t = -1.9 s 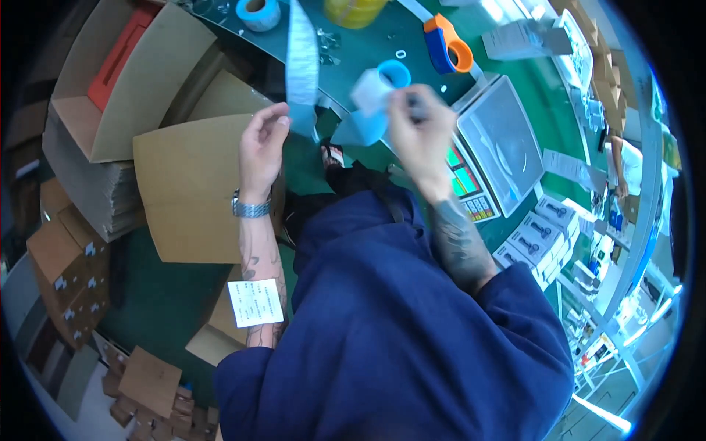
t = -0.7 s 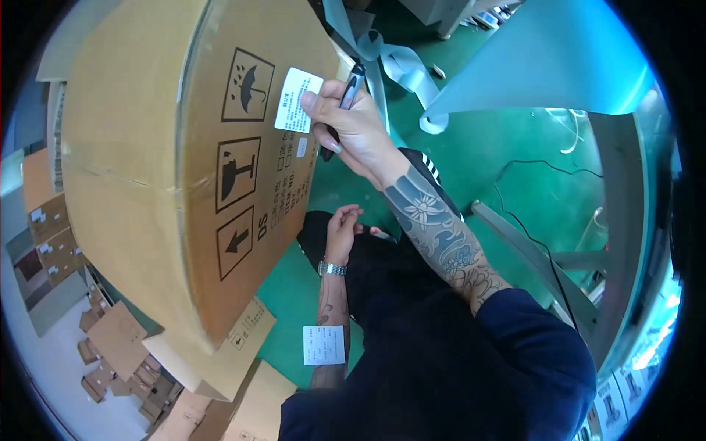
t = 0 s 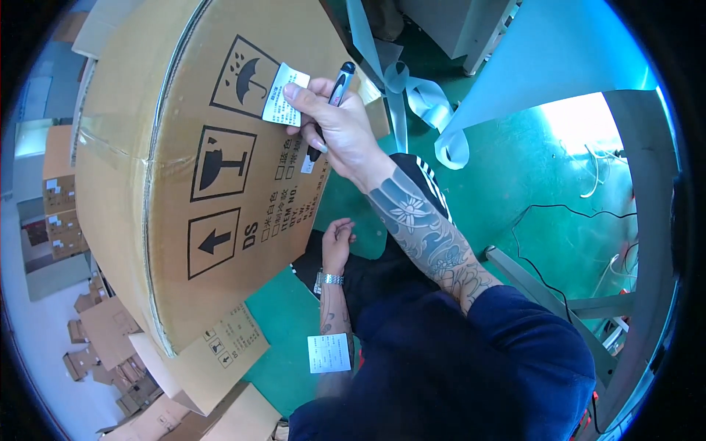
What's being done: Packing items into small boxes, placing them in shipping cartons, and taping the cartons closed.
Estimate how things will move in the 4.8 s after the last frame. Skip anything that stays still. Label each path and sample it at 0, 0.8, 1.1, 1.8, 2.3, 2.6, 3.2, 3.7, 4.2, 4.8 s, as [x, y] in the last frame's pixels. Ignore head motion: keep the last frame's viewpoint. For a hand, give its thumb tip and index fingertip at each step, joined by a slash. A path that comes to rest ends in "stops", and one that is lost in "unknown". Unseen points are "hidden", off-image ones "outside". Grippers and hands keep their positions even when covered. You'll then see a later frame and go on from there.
large white label: [329, 353] [361, 305] [340, 330] [362, 189] [371, 58] [296, 27] [285, 20] [282, 9] [283, 19] [283, 19]
black and silver marker pen: [333, 106] [347, 257] [358, 295] [437, 197] [434, 63] [354, 33] [345, 23] [338, 19] [386, 275] [357, 201]
left hand: [347, 228]/[350, 221] [395, 178]/[396, 172] [403, 186]/[404, 182] [367, 203]/[360, 193] [224, 308]/[163, 292] [144, 311]/[120, 286] [148, 308]/[131, 280] [150, 315]/[135, 304] [376, 285]/[370, 271] [162, 421]/[138, 387]
right hand: [295, 91]/[297, 100] [336, 269]/[326, 263] [352, 305]/[340, 303] [409, 185]/[400, 174] [379, 73]/[374, 68] [312, 22]/[311, 30] [291, 18]/[300, 29] [301, 10]/[289, 40] [353, 300]/[319, 267] [336, 199]/[333, 167]

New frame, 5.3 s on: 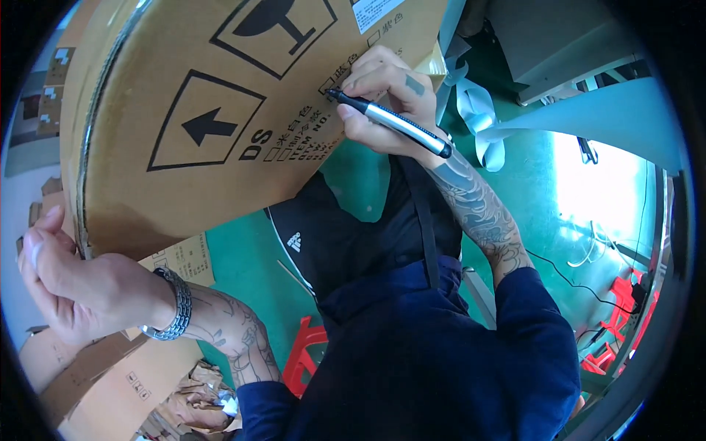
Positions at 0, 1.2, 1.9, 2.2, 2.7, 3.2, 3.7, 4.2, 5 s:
sealed brown shipping carton: [226, 110] [226, 110] [226, 110] [226, 110] [226, 110] [226, 110] [226, 110] [266, 26] [211, 108]
small white label: [376, 11] [376, 11] [376, 11] [376, 11] [376, 11] hidden hidden hidden [258, 5]
large white label: outside outside outside outside outside hidden hidden hidden [253, 21]
black and silver marker pen: [390, 122] [401, 175] [398, 236] [329, 231] hidden hidden hidden hidden hidden
left hand: [35, 243]/[50, 209] [128, 372]/[109, 359] [377, 243]/[356, 210] [336, 268]/[291, 210] unknown
right hand: [341, 109]/[348, 94] [364, 150]/[378, 145] [356, 237]/[364, 234] [291, 258]/[302, 262] unknown

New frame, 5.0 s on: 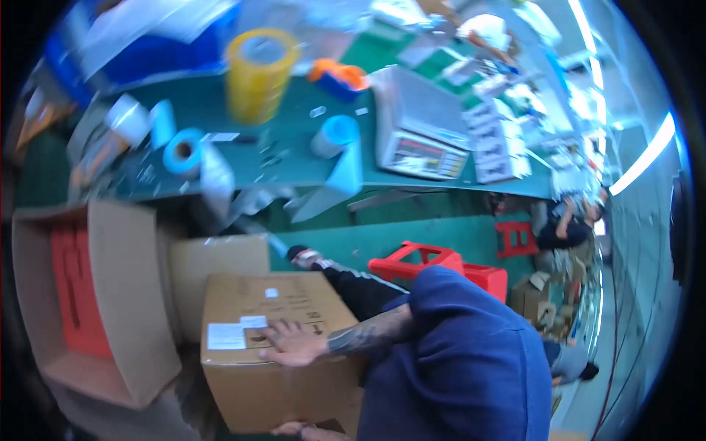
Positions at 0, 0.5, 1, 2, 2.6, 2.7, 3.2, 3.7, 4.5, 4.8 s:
sealed brown shipping carton: [281, 353] [287, 364] outside outside hidden hidden hidden hidden outside hidden
small white label: [254, 322] [272, 313] outside hidden hidden hidden hidden hidden hidden hidden
large white label: [225, 336] [251, 316] outside hidden hidden hidden hidden hidden hidden hidden
left hand: [272, 426]/[276, 415] [291, 436]/[295, 421] outside unknown
right hand: [259, 348]/[262, 327] [228, 283]/[243, 279] outside/[243, 415] outside unknown

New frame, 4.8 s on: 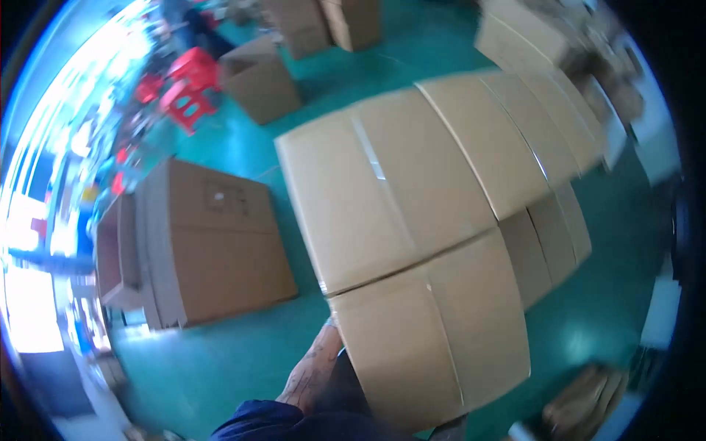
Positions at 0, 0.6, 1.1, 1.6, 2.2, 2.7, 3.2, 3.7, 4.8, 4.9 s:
sealed brown shipping carton: [432, 331] [402, 351] [273, 262] [273, 262] [273, 262] [273, 262] [273, 262] hidden hidden hidden
open empty brown carton: [260, 80] [260, 80] [260, 80] [260, 80] [265, 68] [180, 70] [121, 125] [127, 185] hidden hidden
left hand: [337, 286]/[354, 285] [359, 289]/[360, 274] [217, 215]/[219, 212] [209, 247]/[181, 252] [179, 174]/[177, 183] [188, 85]/[181, 105] [150, 133]/[143, 151] [139, 188]/[145, 193] [86, 168]/[81, 170] [86, 167]/[81, 166]
right hand: [491, 411]/[482, 398] [557, 343]/[559, 337] [313, 141]/[326, 132] [213, 92]/[217, 96] [261, 87]/[266, 100] [215, 48]/[219, 49] [144, 104]/[148, 107] [136, 111]/[136, 116] [93, 164]/[90, 161] [93, 162]/[89, 161]

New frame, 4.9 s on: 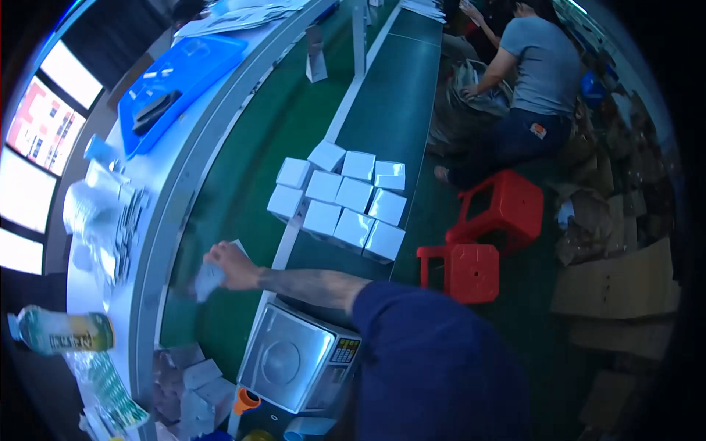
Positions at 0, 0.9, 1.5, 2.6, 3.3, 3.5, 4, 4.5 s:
small white product box: [215, 273] [323, 403] [343, 393] [280, 371] [265, 363] [265, 363] [265, 363] [279, 348]
small white product box: hidden hidden [202, 433] [203, 419] [307, 433] [316, 429] outside [240, 417]
left hand: outside [285, 415]/[255, 402] [300, 398]/[280, 398] [201, 408]/[199, 408] [279, 439]/[275, 418] [289, 416]/[267, 409] [293, 404]/[278, 400] [209, 388]/[198, 387]
right hand: [221, 281]/[206, 259] [305, 407]/[268, 370] [306, 388]/[294, 385] [252, 378]/[234, 366] [295, 431]/[266, 412] [291, 397]/[286, 388] [303, 401]/[284, 404] [265, 334]/[248, 321]

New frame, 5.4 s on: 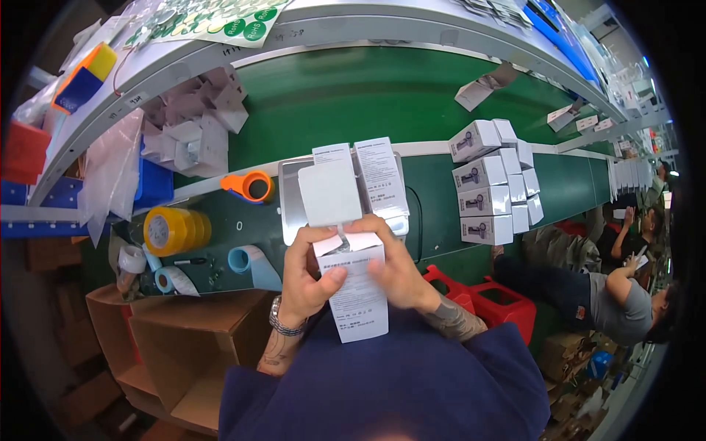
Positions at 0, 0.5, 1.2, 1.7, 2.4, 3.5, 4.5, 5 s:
small white product box: [382, 179] [382, 179] [382, 179] [408, 180] [386, 163] stops
small white product box: [355, 289] [359, 290] [371, 288] [326, 188] [303, 186] stops
small white product box: [477, 93] [477, 93] [477, 93] [477, 93] [468, 64] [495, 209] [388, 274] [378, 272]
left hand: [342, 273]/[325, 219] [354, 254]/[346, 243] [358, 237]/[353, 228] [337, 196]/[311, 176] [373, 184]/[368, 148] [418, 240]/[425, 179] [377, 250]/[367, 217] [373, 232]/[362, 223]
right hand: [352, 278]/[356, 214] [364, 245]/[373, 236] [372, 254]/[374, 217] [411, 172]/[409, 165] [417, 115]/[427, 96] [471, 244]/[442, 191] [391, 241]/[386, 215] [386, 231]/[377, 221]

